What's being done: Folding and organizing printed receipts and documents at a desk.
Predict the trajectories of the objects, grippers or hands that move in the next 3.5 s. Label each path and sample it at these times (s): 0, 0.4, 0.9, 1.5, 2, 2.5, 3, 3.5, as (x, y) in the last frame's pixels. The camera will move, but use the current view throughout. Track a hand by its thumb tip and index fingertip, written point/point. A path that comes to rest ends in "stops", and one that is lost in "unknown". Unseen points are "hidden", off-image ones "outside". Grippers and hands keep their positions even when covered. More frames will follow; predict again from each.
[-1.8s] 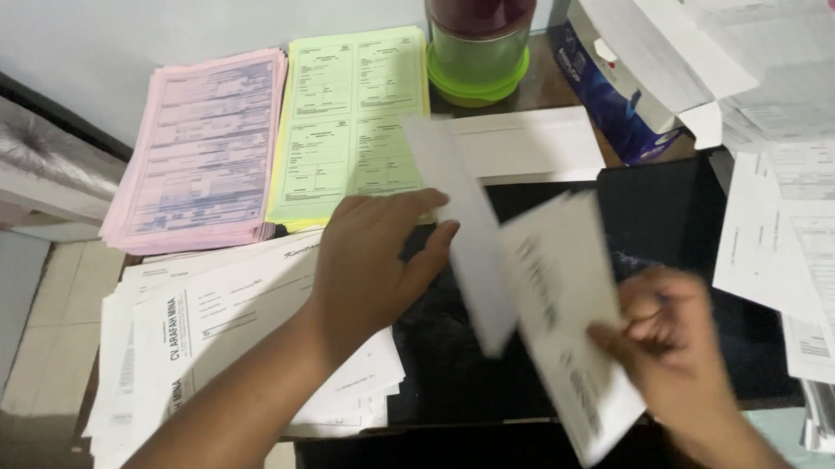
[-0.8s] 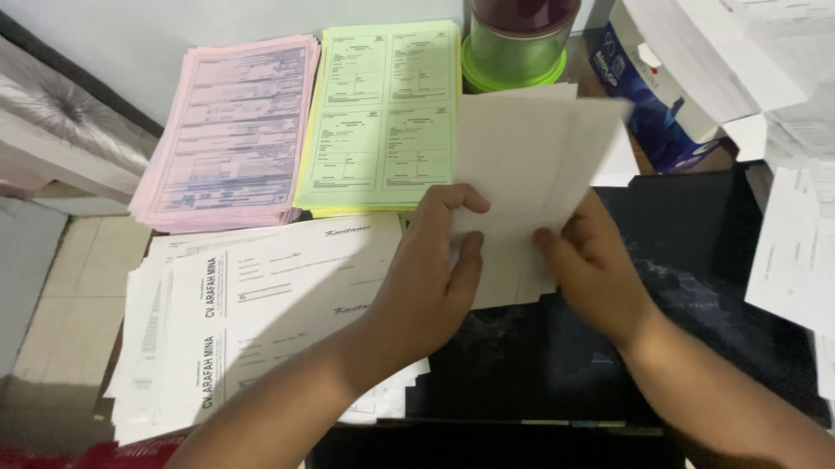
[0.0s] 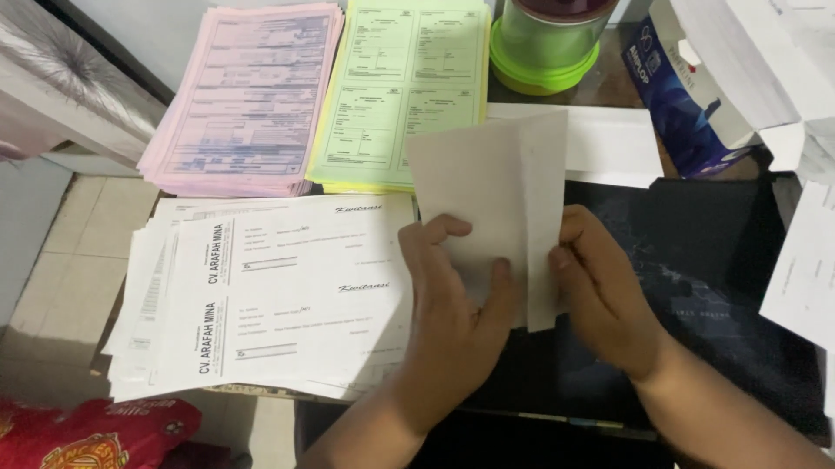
white envelope: (489, 215) (507, 230) (511, 233) (493, 230) (464, 216) (462, 213) (461, 216) (499, 226)
folded CV. Arafah Mina receipt: hidden hidden hidden (710, 199) (575, 196) (561, 211) (551, 218) (566, 208)
left hand: (496, 266)/(463, 238) (543, 282)/(443, 245) (497, 292)/(441, 238) (504, 258)/(449, 219) (483, 248)/(426, 212) (492, 253)/(430, 210) (504, 257)/(434, 211) (501, 252)/(443, 203)
right hand: (559, 250)/(536, 252) (540, 274)/(525, 240) (558, 245)/(557, 253) (734, 226)/(778, 201) (568, 250)/(577, 190) (565, 262)/(565, 195) (556, 266)/(555, 202) (552, 280)/(547, 224)

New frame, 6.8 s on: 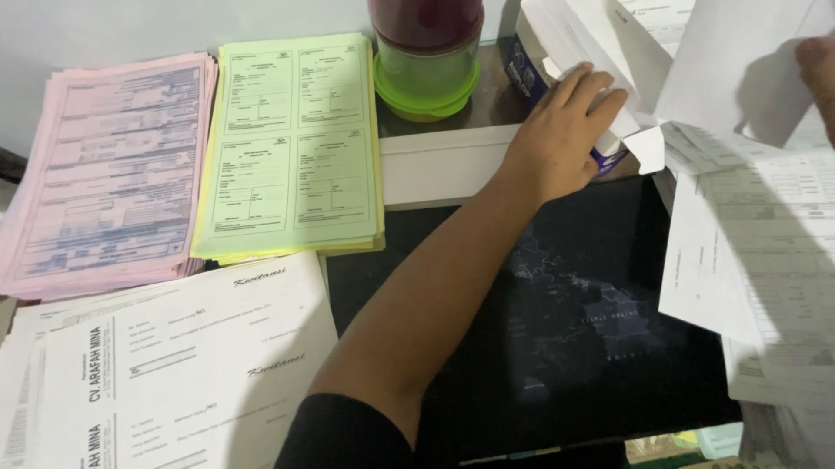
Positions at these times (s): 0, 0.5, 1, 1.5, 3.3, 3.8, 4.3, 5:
white envelope: (741, 68) (659, 55) (605, 54) (571, 34) (578, 28) hidden hidden hidden
CV. Arafah Mina receipt sheet: (196, 384) (196, 384) (196, 384) (196, 384) (196, 384) (196, 384) (218, 379) (246, 410)
left hand: (586, 156)/(623, 92) (588, 158)/(610, 105) (590, 158)/(612, 102) (593, 158)/(614, 101) (601, 164)/(615, 86) (589, 139)/(591, 64) outside/(316, 366) outside
right hand: (802, 36)/(792, 41) (708, 42)/outside (620, 65)/(607, 39) (593, 32)/(572, 10) (584, 61)/outside (512, 215)/(490, 111) (481, 436)/(440, 367) (413, 458)/(375, 404)

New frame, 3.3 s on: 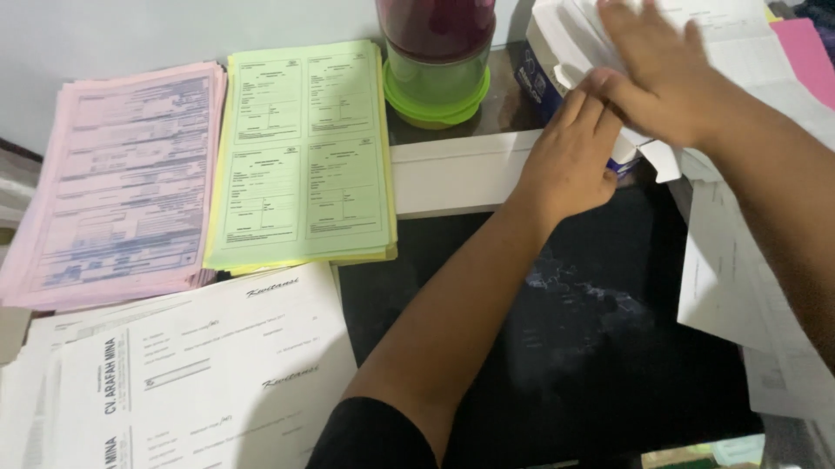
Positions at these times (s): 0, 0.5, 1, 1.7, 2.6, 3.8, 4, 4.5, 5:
CV. Arafah Mina receipt sheet: (215, 384) (215, 384) (242, 375) (276, 398) (504, 367) (513, 343) (532, 352) (475, 378) (507, 335)
left hand: (614, 170)/(629, 92) (602, 145)/(606, 71) outside/(330, 373) outside (267, 463)/(222, 426) (349, 416)/(338, 380) (381, 425)/(360, 373) (401, 401)/(349, 337) (380, 430)/(361, 395)
right hand: (600, 70)/(600, 2) (531, 227)/(513, 127) (496, 445)/(453, 374) (428, 466)/(389, 413) (641, 319)/(654, 337) (620, 358)/(622, 300) (641, 410)/(620, 317) outside/(486, 390) (596, 376)/(603, 292)

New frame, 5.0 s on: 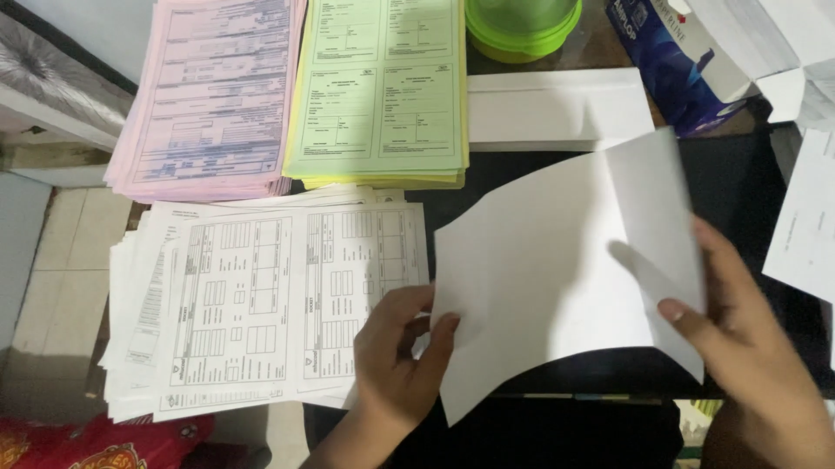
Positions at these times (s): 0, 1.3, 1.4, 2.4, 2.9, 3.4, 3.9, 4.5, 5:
CV. Arafah Mina receipt sheet: (568, 267) (488, 289) (488, 288) (537, 285) (532, 291) (592, 295) (580, 289) (611, 264) (534, 295)
left hand: (448, 321)/(432, 288) (456, 312)/(403, 247) (455, 312)/(397, 247) (513, 331)/(484, 268) (489, 329)/(489, 279) (430, 333)/(442, 323) (486, 352)/(494, 338) (497, 348)/(498, 326) (457, 326)/(471, 308)
right hand: (666, 302)/(685, 222) (541, 391)/(516, 333) (536, 392)/(512, 335) (598, 358)/(593, 293) (594, 360)/(588, 309) (721, 258)/(705, 232) outside/(712, 220) (707, 289)/(748, 237) (578, 419)/(554, 330)

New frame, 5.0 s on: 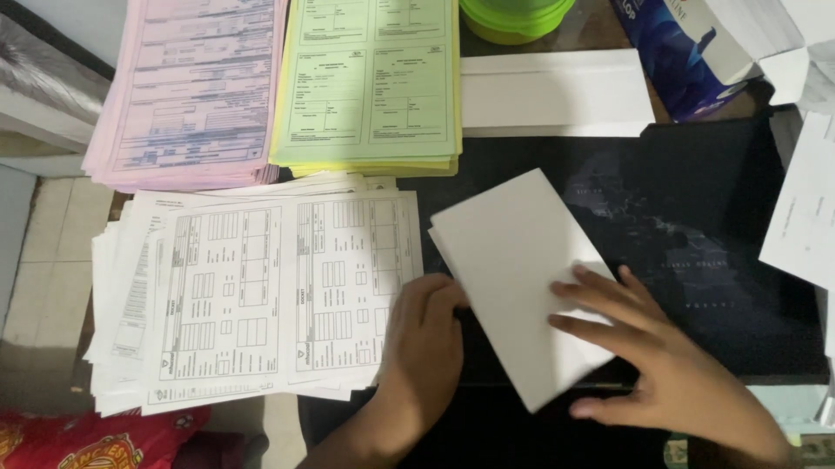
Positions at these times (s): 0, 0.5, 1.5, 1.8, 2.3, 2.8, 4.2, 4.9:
CV. Arafah Mina receipt sheet: (528, 284) (510, 268) (518, 246) (521, 249) (546, 270) (560, 278) (533, 275) (541, 286)
left hand: (451, 317)/(465, 298) (531, 371)/(537, 322) (561, 409)/(552, 329) (534, 392)/(510, 364) (506, 350)/(505, 342) (477, 351)/(503, 333) (554, 371)/(526, 276) (547, 388)/(498, 276)
right hand: (572, 407)/(549, 320) (561, 348)/(550, 283) (619, 292)/(610, 251) (622, 284)/(620, 252) (617, 284)/(636, 233) (639, 294)/(660, 232) (538, 361)/(553, 273) (554, 389)/(564, 286)

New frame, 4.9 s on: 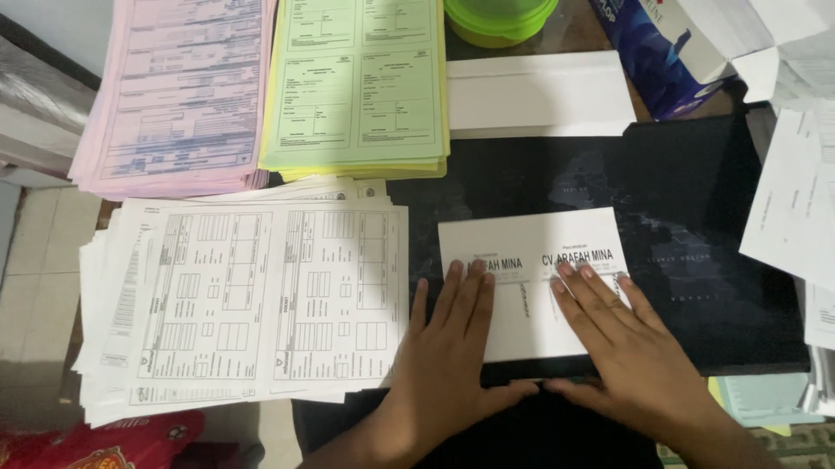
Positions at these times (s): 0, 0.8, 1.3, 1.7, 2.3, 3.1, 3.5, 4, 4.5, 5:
CV. Arafah Mina receipt sheet: (532, 284) (607, 231) (547, 257) (491, 287) (541, 328) (535, 350) (535, 321) (530, 322) (529, 322) (563, 327)
white envelope: (539, 95) (539, 95) (539, 95) (539, 95) (539, 95) (539, 95) (539, 95) (539, 95) (532, 96) (588, 117)
left hand: (540, 385)/(489, 274) (498, 356)/(424, 308) (529, 359)/(513, 307) (526, 356)/(523, 295) (515, 358)/(490, 307) (503, 365)/(494, 322) (495, 336)/(504, 329) (486, 327)/(494, 323) (487, 328)/(497, 334) (490, 364)/(492, 354)
right hand: (548, 387)/(554, 283) (681, 308)/(688, 283) (595, 322)/(593, 277) (551, 380)/(533, 342) (573, 353)/(574, 273) (574, 332)/(567, 307) (615, 202)/(587, 158) (531, 136)/(522, 105) (546, 126)/(528, 94) (608, 146)/(590, 122)

